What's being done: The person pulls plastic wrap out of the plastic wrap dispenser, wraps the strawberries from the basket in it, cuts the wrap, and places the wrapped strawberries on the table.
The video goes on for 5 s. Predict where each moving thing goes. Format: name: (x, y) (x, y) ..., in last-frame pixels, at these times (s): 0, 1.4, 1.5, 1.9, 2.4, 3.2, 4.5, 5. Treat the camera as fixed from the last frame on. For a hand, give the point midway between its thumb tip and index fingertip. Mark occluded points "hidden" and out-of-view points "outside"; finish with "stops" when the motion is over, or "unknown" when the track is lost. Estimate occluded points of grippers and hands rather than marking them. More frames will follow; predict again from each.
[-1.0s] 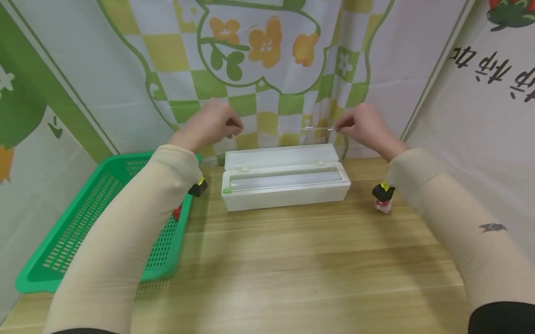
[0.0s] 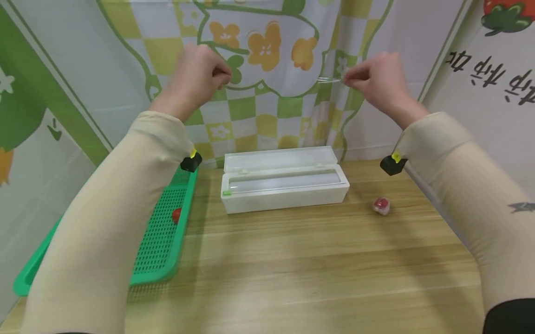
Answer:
clear plastic wrap sheet: (286, 132) (292, 113) (292, 114) (295, 122) (300, 143) (302, 204) (299, 240) (296, 247)
left hand: (225, 80) (216, 54) (215, 57) (218, 74) (213, 119) (215, 238) (243, 308) (243, 318)
right hand: (335, 83) (359, 56) (362, 58) (371, 73) (387, 113) (400, 215) unknown

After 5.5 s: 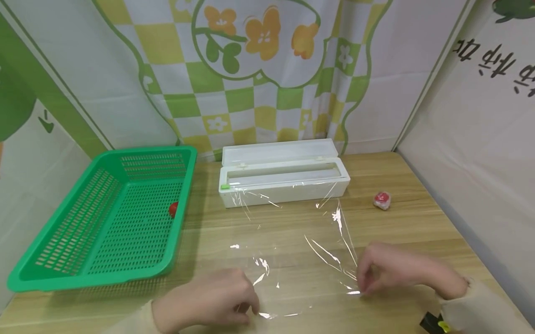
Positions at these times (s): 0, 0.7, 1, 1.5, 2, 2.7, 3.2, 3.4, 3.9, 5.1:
left hand: (245, 314) (231, 320) (229, 323) (225, 325) (222, 322) (195, 233) (164, 189) (167, 188) (175, 198) (175, 203)

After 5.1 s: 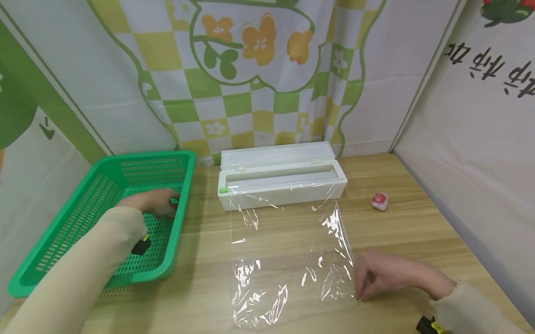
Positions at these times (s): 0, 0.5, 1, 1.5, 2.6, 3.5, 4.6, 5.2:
red strawberry: (172, 210) (162, 197) (160, 189) (177, 184) (244, 214) (273, 242) (295, 275) (297, 279)
left hand: (174, 207) (168, 200) (167, 192) (184, 188) (249, 216) (275, 243) (291, 278) (293, 282)

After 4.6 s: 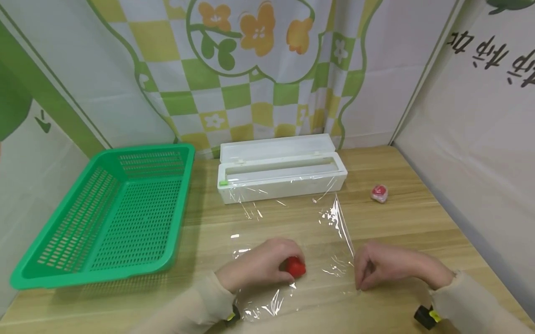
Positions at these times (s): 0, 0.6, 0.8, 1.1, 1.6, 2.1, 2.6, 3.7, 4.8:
clear plastic wrap sheet: (291, 241) (291, 240) (291, 241) (292, 241) (291, 241) (291, 241) (291, 239) (288, 230) (288, 230)
right hand: (350, 284) (351, 284) (352, 285) (354, 286) (346, 284) (316, 303) (312, 295) (303, 259) (302, 257)

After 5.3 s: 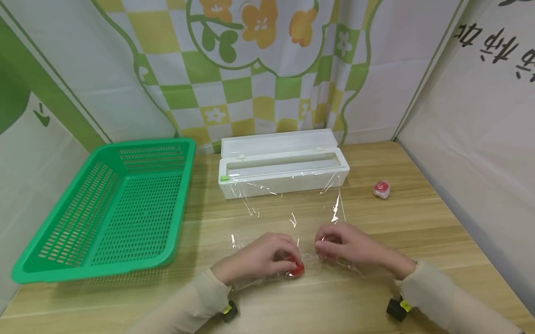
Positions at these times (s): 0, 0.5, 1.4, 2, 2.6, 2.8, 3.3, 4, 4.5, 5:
left hand: (292, 266) (290, 267) (289, 268) (288, 267) (287, 265) (287, 265) (286, 264) (286, 265) (284, 259) (263, 269)
right hand: (308, 249) (324, 271) (348, 258) (349, 254) (337, 239) (319, 245) (285, 262) stops

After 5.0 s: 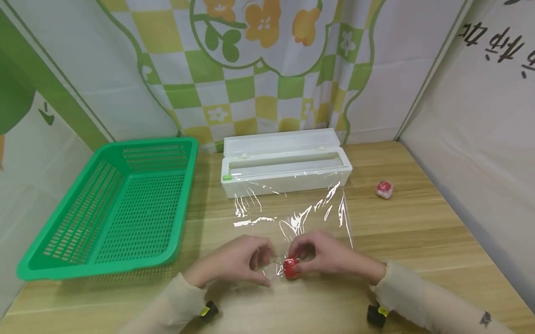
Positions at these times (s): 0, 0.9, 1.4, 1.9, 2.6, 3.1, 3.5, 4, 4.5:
left hand: (265, 268) (236, 274) (225, 275) (211, 270) (281, 274) (287, 268) (288, 267) (285, 266) (285, 263)
right hand: (284, 263) (282, 263) (282, 263) (282, 263) (282, 263) (282, 263) (284, 257) (296, 254) (288, 263)

